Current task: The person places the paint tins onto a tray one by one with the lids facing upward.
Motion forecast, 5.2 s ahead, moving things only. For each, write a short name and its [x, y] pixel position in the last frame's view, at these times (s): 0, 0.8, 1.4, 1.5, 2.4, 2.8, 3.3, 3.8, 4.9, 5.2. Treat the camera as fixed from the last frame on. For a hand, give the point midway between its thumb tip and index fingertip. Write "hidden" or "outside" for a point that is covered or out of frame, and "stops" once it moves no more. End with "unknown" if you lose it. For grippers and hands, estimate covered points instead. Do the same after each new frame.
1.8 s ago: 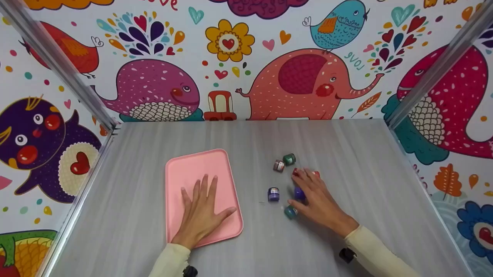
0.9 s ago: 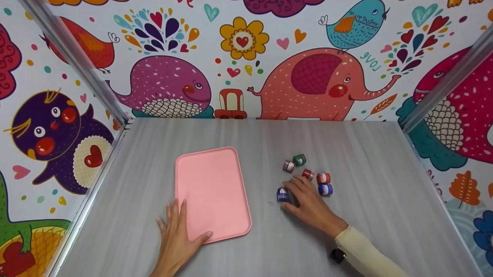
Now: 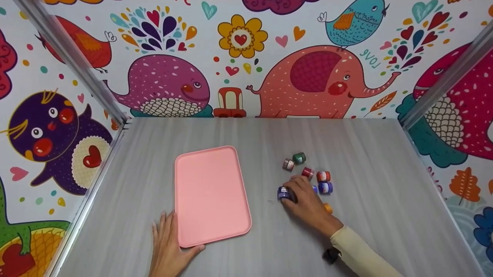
purple paint tin: [283, 193] [274, 193] [251, 198] [247, 199] [218, 216] [204, 222] [197, 227] stops
right hand: [282, 197] [271, 197] [248, 202] [244, 203] [215, 221] [201, 227] [194, 231] [207, 222] [269, 207] [282, 209]

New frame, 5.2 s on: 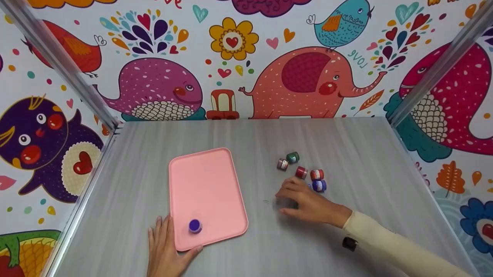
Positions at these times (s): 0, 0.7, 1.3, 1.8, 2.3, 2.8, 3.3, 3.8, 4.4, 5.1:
bright green paint tin: hidden [295, 209] [294, 208] [286, 203] [272, 199] [260, 197] [241, 197] [222, 202] [204, 206] [198, 208]
right hand: [278, 208] [292, 215] [292, 212] [285, 207] [271, 205] [258, 203] [239, 205] [220, 208] [202, 211] [195, 213]

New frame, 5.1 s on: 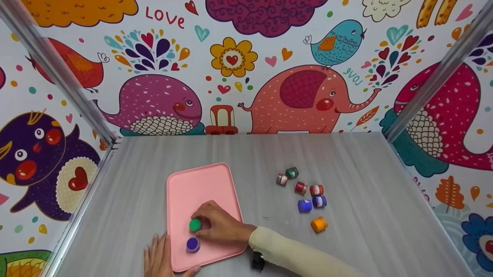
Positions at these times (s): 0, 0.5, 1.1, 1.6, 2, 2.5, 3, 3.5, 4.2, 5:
brown paint tin: [282, 179] [282, 179] [281, 179] [281, 178] [282, 179] [281, 179] [274, 180] [259, 187] [239, 191] [208, 205]
right hand: [193, 230] [222, 212] [260, 193] [278, 182] [278, 183] [277, 185] [271, 185] [256, 192] [236, 197] [204, 212]

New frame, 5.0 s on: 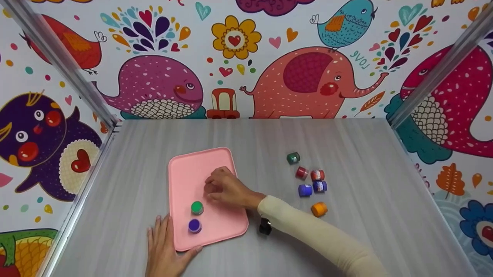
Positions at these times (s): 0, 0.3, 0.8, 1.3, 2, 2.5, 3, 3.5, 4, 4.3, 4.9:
brown paint tin: [210, 189] [203, 189] [199, 193] stops
right hand: [206, 195] [199, 197] [196, 199] [202, 195] [241, 172] [272, 159] [291, 157] [293, 160] stops

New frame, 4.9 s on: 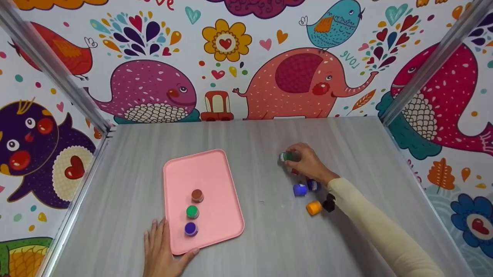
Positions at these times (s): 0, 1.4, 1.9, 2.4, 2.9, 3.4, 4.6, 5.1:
dark green paint tin: [285, 156] [253, 182] [233, 197] [219, 208] [210, 220] [208, 223] stops
right hand: [285, 161] [250, 188] [231, 203] [217, 216] [209, 227] [209, 226] [254, 186] [270, 174]

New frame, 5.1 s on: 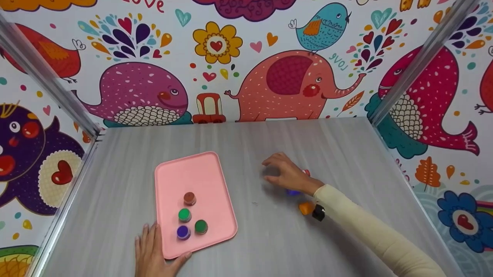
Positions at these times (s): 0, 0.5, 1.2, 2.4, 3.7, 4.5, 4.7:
dark red paint tin: hidden hidden [289, 172] [280, 172] [260, 180] [241, 188] [235, 190]
right hand: [263, 175] [276, 171] [286, 178] [278, 176] [257, 186] [239, 194] [234, 195]

